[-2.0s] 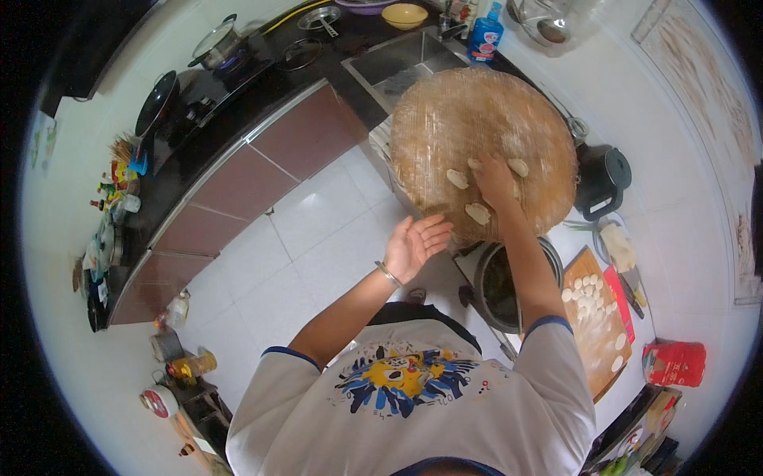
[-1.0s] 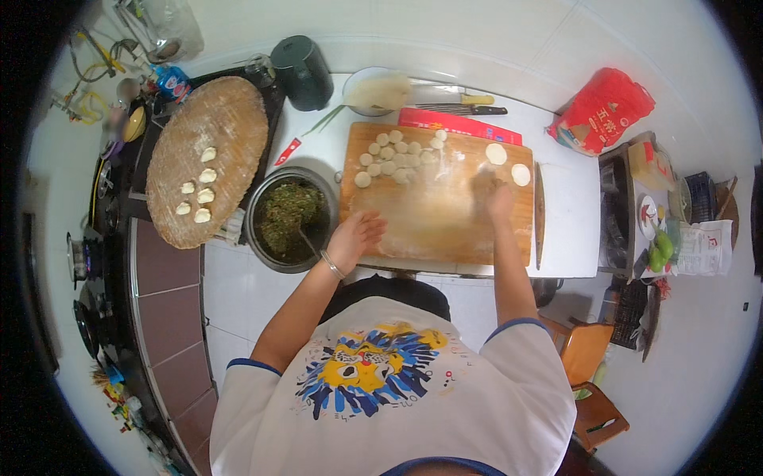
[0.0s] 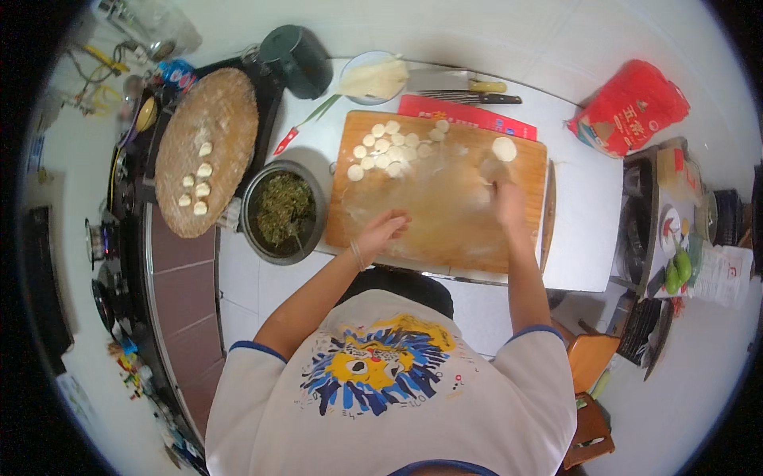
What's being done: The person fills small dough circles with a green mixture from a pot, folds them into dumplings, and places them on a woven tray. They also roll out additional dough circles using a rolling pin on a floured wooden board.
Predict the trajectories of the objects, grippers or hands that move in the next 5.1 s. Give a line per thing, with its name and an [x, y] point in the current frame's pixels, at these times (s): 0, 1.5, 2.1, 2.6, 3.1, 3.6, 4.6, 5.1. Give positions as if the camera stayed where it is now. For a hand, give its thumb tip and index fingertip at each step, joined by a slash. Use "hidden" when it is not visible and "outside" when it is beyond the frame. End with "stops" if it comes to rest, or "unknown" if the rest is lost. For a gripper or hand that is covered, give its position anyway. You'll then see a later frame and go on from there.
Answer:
round dough wrapper folded into a dumpling: [491, 174] [250, 237] [255, 237] [249, 229] [255, 224] [250, 218] stops
metal filling spoon: [297, 238] [310, 211] [318, 218] [268, 210] [273, 219] [294, 209] [260, 206] [253, 217]
left hand: [401, 220]/[406, 213] [257, 231]/[265, 223] [253, 226]/[268, 221] [238, 205]/[266, 206] [249, 201]/[272, 202] [241, 200]/[261, 197] stops
right hand: [491, 189]/[495, 186] [311, 214]/[311, 209] [326, 218]/[328, 213] [286, 218]/[283, 214] [290, 226]/[287, 224] [313, 217]/[308, 215] [281, 216]/[277, 214] [275, 223]/[268, 220]

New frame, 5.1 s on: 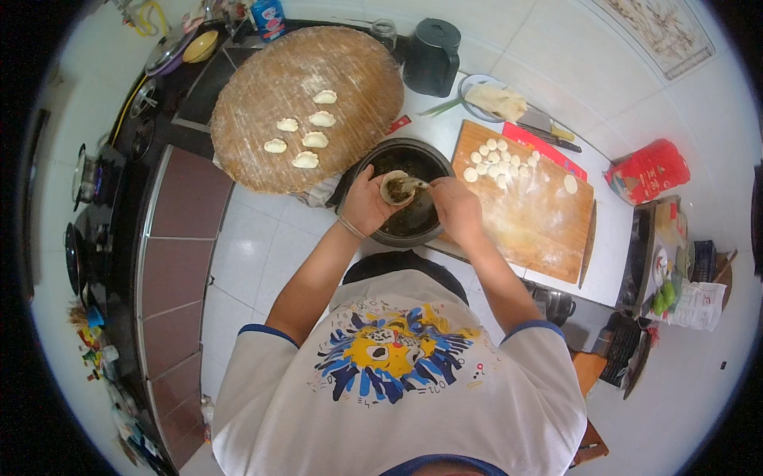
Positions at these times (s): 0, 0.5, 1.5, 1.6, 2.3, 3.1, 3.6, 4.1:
round dough wrapper folded into a dumpling: [397, 188] [399, 189] [389, 185] [391, 184] [401, 201] [404, 193] [408, 196] [409, 199]
metal filling spoon: [420, 184] [422, 179] hidden hidden [430, 221] [430, 221] [430, 221] hidden
left hand: [370, 166]/[403, 171] [372, 166]/[405, 171] [356, 166]/[393, 166] [358, 166]/[395, 167] [395, 184]/[413, 186] [377, 171]/[408, 178] [384, 175]/[415, 185] [389, 178]/[418, 186]
right hand: [439, 197]/[435, 192] [443, 190]/[440, 184] [417, 205]/[416, 194] [417, 203]/[417, 192] [417, 203]/[417, 196] [438, 188]/[437, 175] [428, 198]/[435, 191] [428, 201]/[432, 189]

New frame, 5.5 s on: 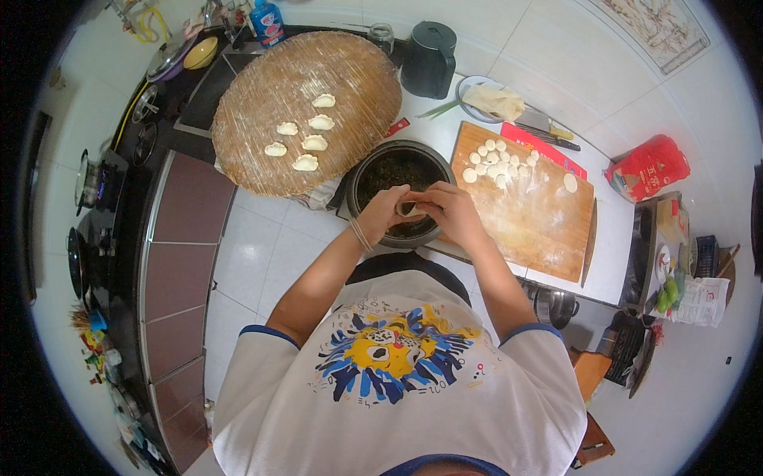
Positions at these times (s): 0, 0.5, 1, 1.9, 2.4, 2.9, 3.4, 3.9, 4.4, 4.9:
round dough wrapper folded into a dumpling: [407, 207] [408, 207] [416, 203] [418, 209] [417, 214] [417, 216] [415, 214] [414, 207] [410, 203] [398, 190]
left hand: [404, 185]/[421, 196] [404, 180]/[425, 192] [398, 176]/[430, 187] [405, 182]/[430, 191] [406, 184]/[428, 195] [405, 184]/[429, 198] [401, 183]/[425, 195] [395, 177]/[426, 191] [385, 174]/[419, 183] [367, 172]/[408, 171]
right hand: [425, 208]/[418, 198] [424, 209]/[419, 201] [430, 202]/[426, 189] [427, 202]/[423, 192] [423, 206]/[421, 195] [424, 206]/[422, 196] [423, 202]/[416, 191] [424, 197]/[414, 182] [414, 190]/[412, 182] [418, 209]/[415, 201]

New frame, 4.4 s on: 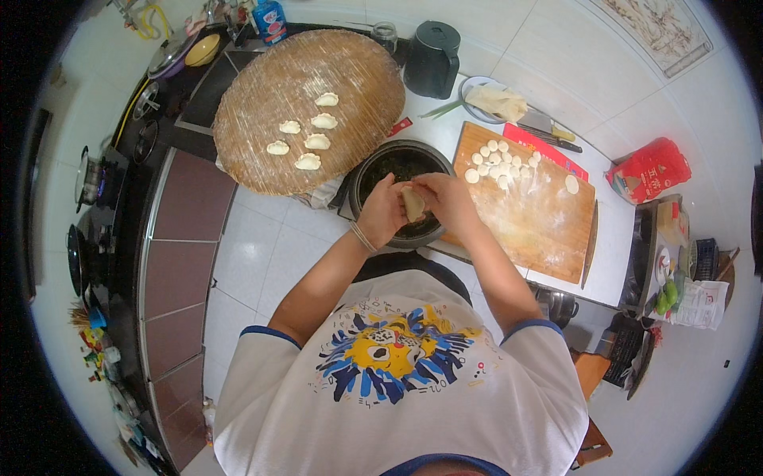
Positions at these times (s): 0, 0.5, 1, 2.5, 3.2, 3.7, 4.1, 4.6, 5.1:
round dough wrapper folded into a dumpling: [412, 203] [401, 190] [399, 188] [407, 199] [411, 199] [416, 203] [420, 205] [412, 206] [374, 192]
left hand: [388, 173]/[422, 183] [370, 171]/[411, 171] [368, 172]/[406, 169] [385, 176]/[417, 180] [393, 177]/[422, 184] [404, 178]/[432, 187] [410, 177]/[436, 194] [403, 178]/[428, 194] [347, 171]/[387, 169]
right hand: [417, 190]/[415, 182] [421, 209]/[419, 201] [428, 205]/[425, 190] [434, 201]/[429, 189] [436, 202]/[427, 185] [431, 205]/[429, 193] [441, 201]/[435, 189] [431, 201]/[422, 191] [385, 186]/[381, 176]

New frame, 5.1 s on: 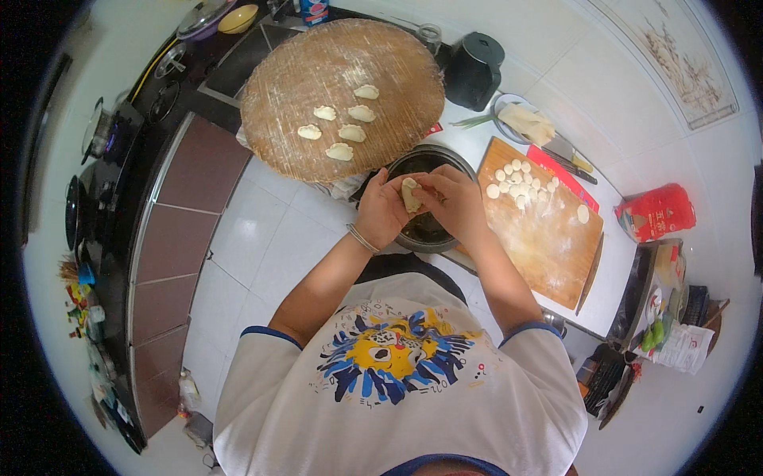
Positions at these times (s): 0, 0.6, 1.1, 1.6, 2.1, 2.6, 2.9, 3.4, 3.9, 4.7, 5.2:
round dough wrapper folded into a dumpling: [410, 195] [372, 189] [368, 170] [394, 111] stops
yellow bowl: [237, 19] [237, 19] [237, 19] [237, 19] [237, 19] [237, 19] [237, 19] [237, 19] [237, 19] [237, 31] [250, 32]
left hand: [383, 169]/[424, 174] [343, 168]/[385, 165] [338, 164]/[375, 159] [321, 176]/[354, 172] [348, 176]/[380, 173] [280, 231]/[312, 212] [194, 260]/[215, 240] [170, 175]/[190, 168] [214, 47]/[224, 57] [229, 46]/[236, 50] [242, 46]/[250, 51]
right hand: [421, 191]/[420, 180] [396, 175]/[397, 156] [373, 181]/[375, 161] [402, 121]/[401, 107] [421, 129]/[421, 110] [351, 184]/[358, 184] [216, 211]/[228, 210] [186, 108]/[198, 115] [233, 47]/[241, 50] [287, 19]/[291, 17] [293, 19]/[296, 16]

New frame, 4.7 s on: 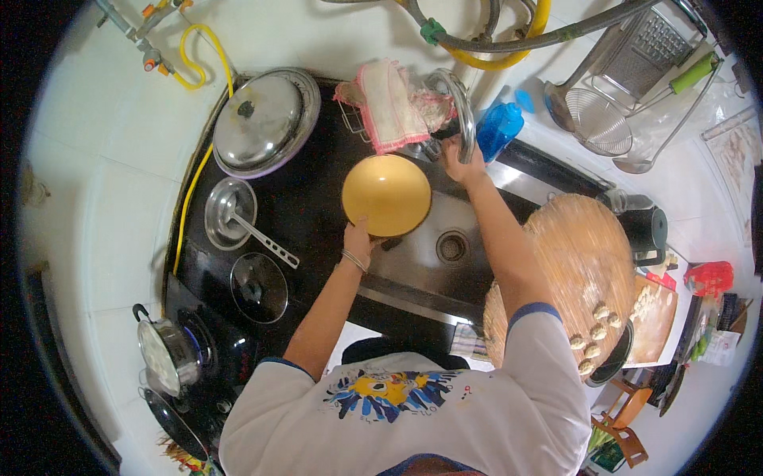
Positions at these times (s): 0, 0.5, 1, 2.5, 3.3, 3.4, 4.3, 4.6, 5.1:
yellow bowl: [386, 195] [430, 212] [434, 217] [143, 411] [193, 341] [212, 335] [429, 224] stops
chrome faucet handle: [446, 146] [463, 158] [470, 170] hidden hidden hidden hidden hidden hidden
left hand: [366, 210]/[370, 208] [404, 221]/[407, 217] [408, 225]/[415, 225] [140, 413]/[146, 408] [182, 347]/[192, 337] [199, 341]/[208, 329] [402, 227]/[406, 226] stops
right hand: [441, 152]/[443, 145] [464, 162]/[465, 157] [470, 170]/[471, 167] [375, 272]/[377, 271] [423, 278]/[423, 275] [427, 276]/[427, 273] [475, 231]/[476, 226] [476, 225]/[480, 221] [478, 226]/[482, 221]

